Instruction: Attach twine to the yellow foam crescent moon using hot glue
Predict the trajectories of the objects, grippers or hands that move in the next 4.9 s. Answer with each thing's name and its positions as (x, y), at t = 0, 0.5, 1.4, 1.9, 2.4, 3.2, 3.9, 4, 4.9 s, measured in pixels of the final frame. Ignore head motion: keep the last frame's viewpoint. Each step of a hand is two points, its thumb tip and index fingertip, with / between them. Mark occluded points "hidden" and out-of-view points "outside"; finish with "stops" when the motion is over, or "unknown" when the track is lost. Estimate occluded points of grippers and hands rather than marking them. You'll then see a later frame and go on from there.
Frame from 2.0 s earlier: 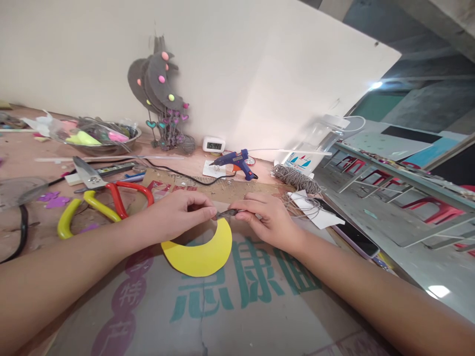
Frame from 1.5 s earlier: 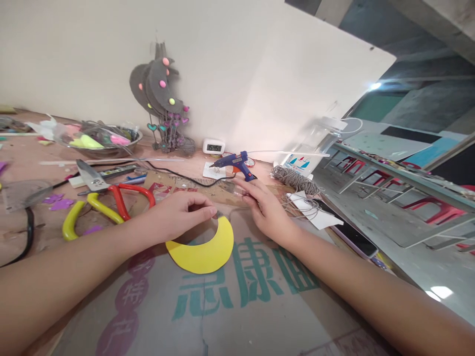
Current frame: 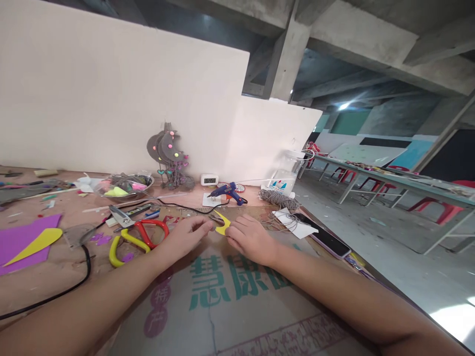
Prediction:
blue hot glue gun: (228, 191) (228, 191) (227, 191) (251, 183) (239, 227) (238, 228) stops
left hand: (212, 222)/(209, 236) (207, 218)/(209, 226) (208, 220)/(208, 226) (206, 218)/(205, 225) stops
right hand: (229, 235)/(230, 237) (242, 204)/(245, 212) (225, 197)/(229, 193) (241, 192)/(241, 192) (231, 236)/(230, 228) stops

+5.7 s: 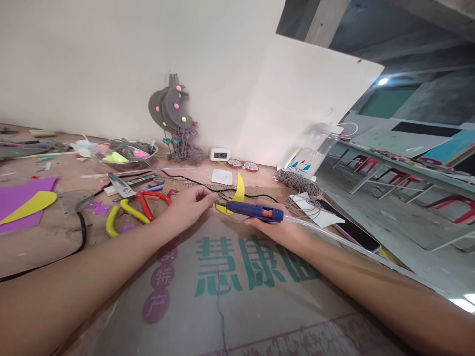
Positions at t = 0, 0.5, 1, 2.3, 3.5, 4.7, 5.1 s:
yellow foam crescent moon: (238, 198) (238, 198) (238, 198) (236, 202) (238, 199) (238, 204) (238, 208)
blue hot glue gun: (255, 211) (255, 211) (255, 211) (257, 207) (239, 166) stops
right hand: (246, 219)/(250, 216) (246, 220)/(251, 217) (246, 221)/(248, 215) (248, 215)/(247, 208) (239, 173)/(243, 174) (233, 177)/(234, 184) (243, 189)/(242, 196)

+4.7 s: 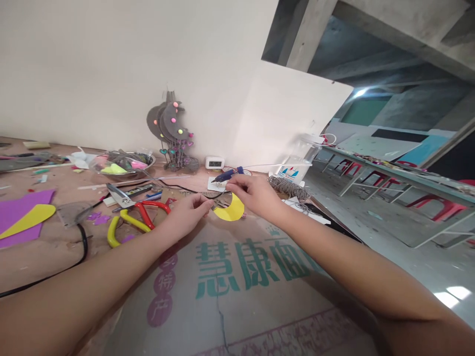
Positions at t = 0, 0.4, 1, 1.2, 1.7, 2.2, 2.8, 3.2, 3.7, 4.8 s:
yellow foam crescent moon: (234, 211) (233, 214) (236, 220) (246, 224) (246, 218) (245, 217) (245, 219) (238, 203) (241, 196) (240, 197)
left hand: (213, 201)/(208, 211) (216, 204)/(211, 214) (219, 210)/(215, 218) (219, 212)/(216, 220) (219, 209)/(216, 217) (220, 208)/(217, 214) (220, 212)/(218, 219) (213, 200)/(209, 210) (218, 202)/(218, 203) (219, 208)/(220, 208)
right hand: (229, 186)/(229, 192) (237, 196)/(236, 202) (239, 195)/(237, 198) (243, 189)/(241, 192) (236, 200)/(230, 195) (227, 213)/(223, 211) (224, 214)/(224, 216) (248, 192)/(236, 201) (236, 199)/(239, 213) (231, 205)/(237, 219)

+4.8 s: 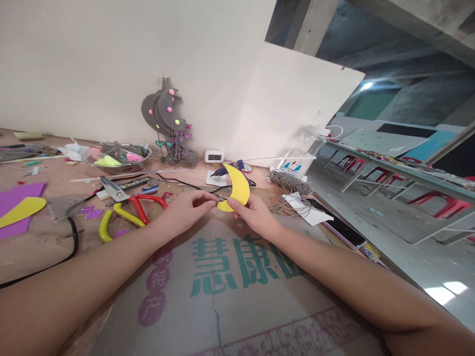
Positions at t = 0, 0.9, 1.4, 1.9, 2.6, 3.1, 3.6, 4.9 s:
yellow foam crescent moon: (239, 191) (214, 233) (216, 236) (217, 242) (212, 242) (213, 247) stops
small metal thread snips: (223, 198) (223, 198) (223, 198) (223, 198) (223, 198) (223, 198) (230, 205) (241, 209)
left hand: (216, 202)/(218, 203) (216, 198)/(212, 207) (217, 199)/(214, 208) (221, 208)/(218, 211) (219, 202)/(216, 213) (221, 208)/(216, 217) stops
right hand: (229, 200)/(236, 214) (240, 208)/(230, 207) (225, 208)/(227, 215) (229, 207)/(226, 199) (226, 206)/(228, 210) (235, 199)/(229, 197) (236, 198)/(235, 199) (237, 217)/(234, 219)

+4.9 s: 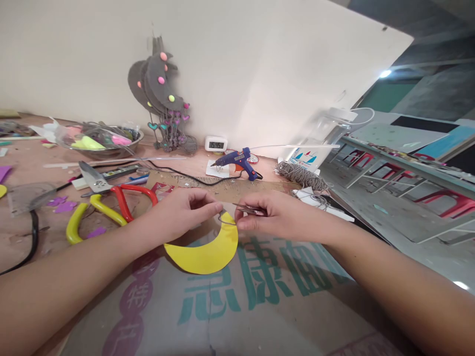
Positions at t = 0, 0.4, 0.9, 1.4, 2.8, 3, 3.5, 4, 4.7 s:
small metal thread snips: (250, 210) (234, 209) (245, 208) (243, 206) (236, 206) (238, 208) (235, 211) stops
right hand: (242, 218)/(238, 220) (247, 203)/(231, 196) (228, 217)/(229, 222) (237, 213)/(232, 211) (245, 212)/(235, 199) (247, 213)/(238, 204) (244, 216)/(235, 209) stops

